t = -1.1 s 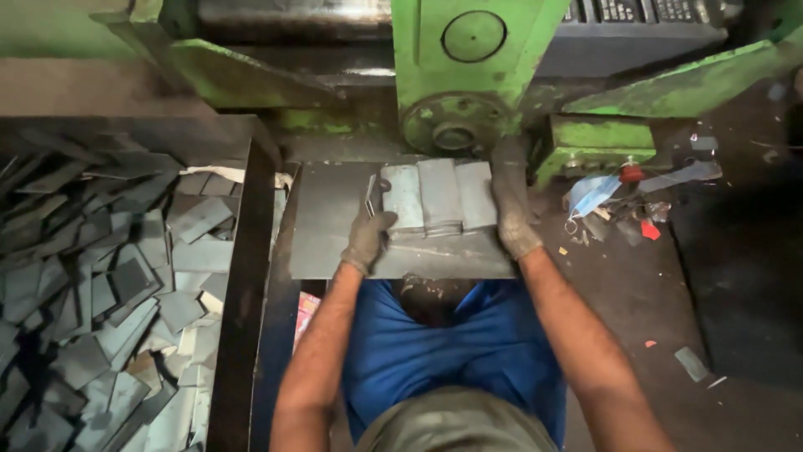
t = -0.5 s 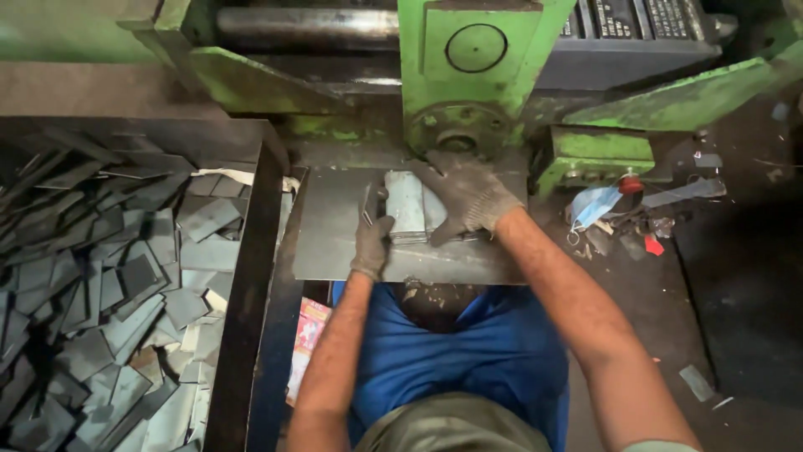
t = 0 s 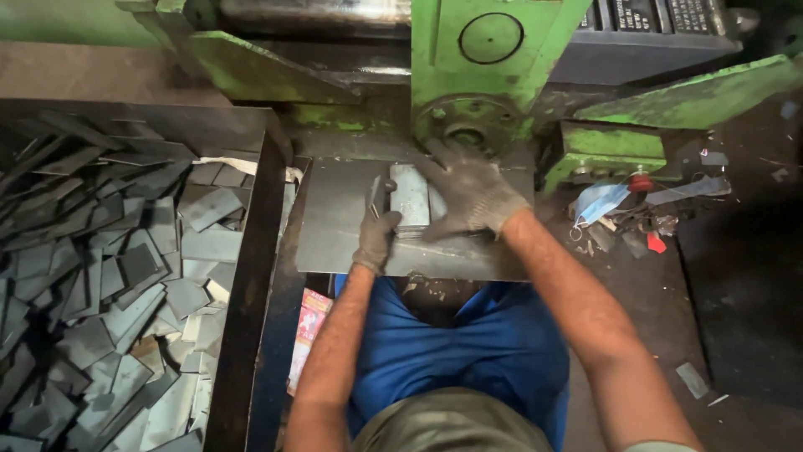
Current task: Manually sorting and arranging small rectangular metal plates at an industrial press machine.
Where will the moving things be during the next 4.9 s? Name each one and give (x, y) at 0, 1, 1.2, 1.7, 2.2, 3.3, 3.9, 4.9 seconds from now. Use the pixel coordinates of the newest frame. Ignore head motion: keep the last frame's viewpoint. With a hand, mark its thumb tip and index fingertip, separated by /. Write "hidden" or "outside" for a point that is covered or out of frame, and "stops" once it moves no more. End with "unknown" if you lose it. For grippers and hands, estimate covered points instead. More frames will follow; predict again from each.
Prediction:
small bunch of grey metal plates: (376, 198) (370, 251) (460, 331) (544, 307) outside (666, 2) hidden outside
left hand: (394, 215)/(390, 183) (342, 223)/(347, 206) (471, 317)/(481, 300) (485, 305)/(487, 278) (361, 222)/(354, 210) (362, 223)/(364, 214) stops
right hand: (435, 243)/(412, 152) (437, 297)/(443, 227) (467, 350)/(447, 276) (539, 335)/(530, 265) (703, 49)/outside (628, 39)/outside (590, 13)/outside outside

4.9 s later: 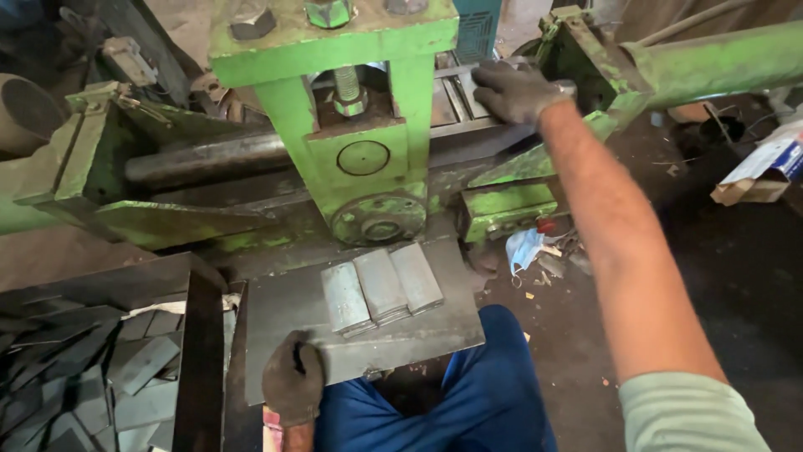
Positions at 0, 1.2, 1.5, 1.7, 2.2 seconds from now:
right hand: (477, 94)/(476, 68) (514, 79)/(518, 52) (528, 194)/(553, 157) (505, 259)/(528, 230) (490, 258)/(515, 221)

